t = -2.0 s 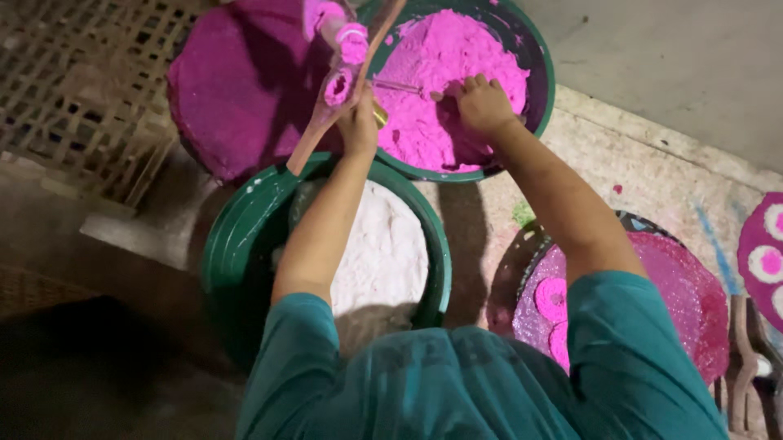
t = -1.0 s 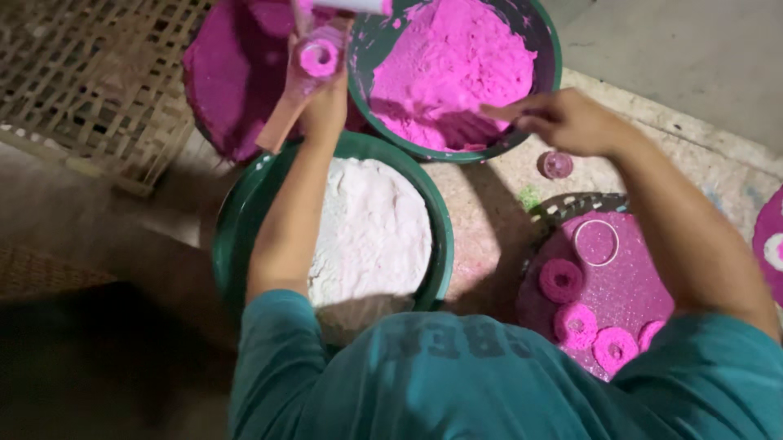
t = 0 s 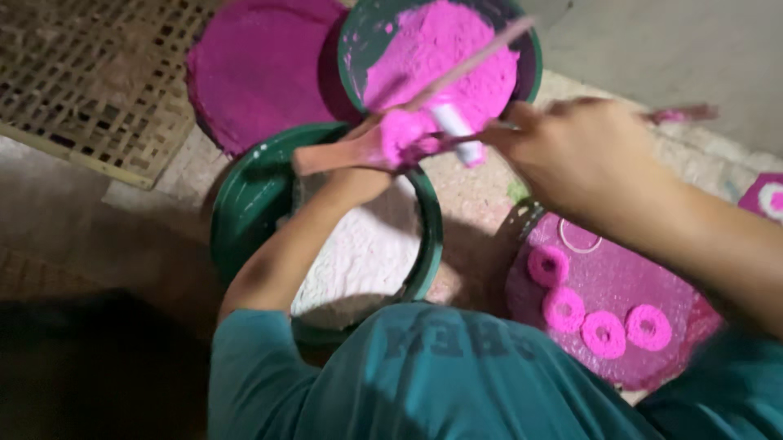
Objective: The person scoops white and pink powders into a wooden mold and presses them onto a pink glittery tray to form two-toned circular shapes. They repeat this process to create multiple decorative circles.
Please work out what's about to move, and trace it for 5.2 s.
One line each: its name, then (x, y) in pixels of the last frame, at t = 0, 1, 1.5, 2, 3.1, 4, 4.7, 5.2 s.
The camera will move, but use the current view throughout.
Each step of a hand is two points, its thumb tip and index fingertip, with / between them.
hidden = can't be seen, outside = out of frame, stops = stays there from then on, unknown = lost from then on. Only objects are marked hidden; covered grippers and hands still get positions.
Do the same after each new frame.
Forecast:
wooden press mold with brass nozzle: (398, 137) (395, 137) (411, 145) (421, 137) (363, 91) (400, 104) (561, 324) (724, 314)
wooden spatula with pink dough: (557, 126) (576, 125) (529, 158) (519, 151) (424, 165) (456, 118) stops
left hand: (409, 148)/(408, 130) (401, 143)/(398, 82) (417, 150)/(418, 109) (423, 151)/(427, 98) (382, 93)/(364, 49) (406, 131)/(417, 135) (556, 354)/(575, 331) (605, 247)/(617, 235)
right hand: (526, 153)/(501, 136) (545, 147)/(526, 125) (499, 170)/(482, 144) (472, 154)/(468, 142) (454, 183)/(443, 147) (503, 49)/(501, 11) (592, 363)/(606, 344) (708, 402)/(694, 347)

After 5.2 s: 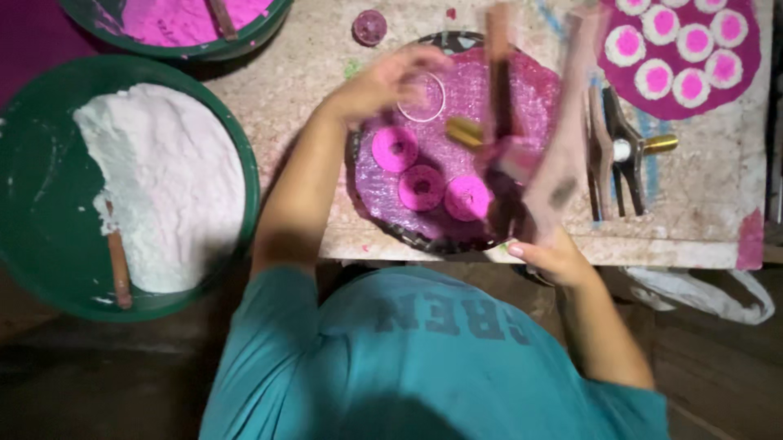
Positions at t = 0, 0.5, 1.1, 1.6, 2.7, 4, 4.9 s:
wooden press mold with brass nozzle: (524, 159) (596, 166) (485, 173) (468, 158) (443, 128) (580, 91) (463, 96)
thin white ring: (421, 97) (421, 97) (421, 97) (421, 97) (421, 97) (408, 158) (430, 119)
left hand: (410, 123)/(423, 104) (370, 161)/(353, 138) (387, 165)/(395, 132) (351, 101)/(394, 69) (342, 73)/(369, 71) (408, 187)/(412, 114) (349, 19)/(387, 29)
right hand: (515, 255)/(509, 201) (576, 241)/(559, 199) (524, 225)/(483, 210) (535, 170)/(501, 196) (478, 148)/(487, 165) (624, 145)/(566, 118) (502, 107)/(502, 152)

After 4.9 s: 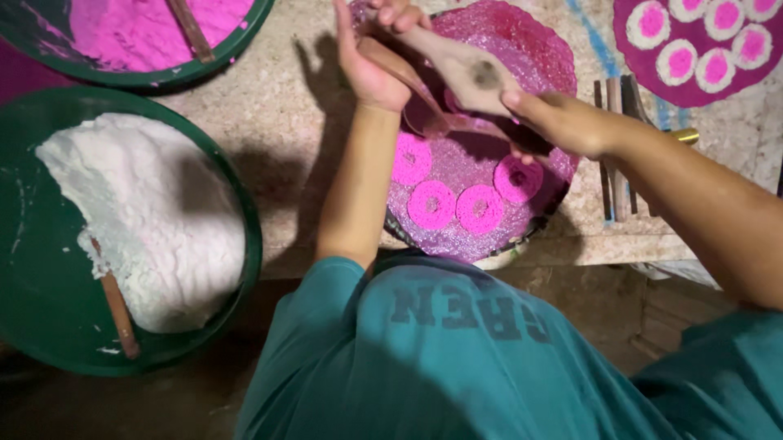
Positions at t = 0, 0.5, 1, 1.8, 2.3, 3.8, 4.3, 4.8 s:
wooden press mold with brass nozzle: (465, 83) (454, 82) (434, 76) (621, 84) (667, 131) outside outside outside
wooden spatula with pink dough: (188, 27) (188, 27) (188, 27) (188, 27) (188, 27) hidden outside (44, 51)
thin white ring: (426, 114) (426, 114) (426, 114) (430, 105) (483, 150) hidden (273, 187) (273, 187)
left hand: outside/(374, 8) (338, 14)/(366, 26) outside/(349, 13) (440, 135)/(431, 54) (486, 183)/(501, 97) (59, 141)/(70, 139) outside (38, 52)/(44, 27)
right hand: (509, 95)/(508, 141) (490, 95)/(508, 120) (468, 95)/(482, 112) (664, 132)/(599, 129) (661, 207)/(619, 194) outside outside (165, 90)/(135, 41)

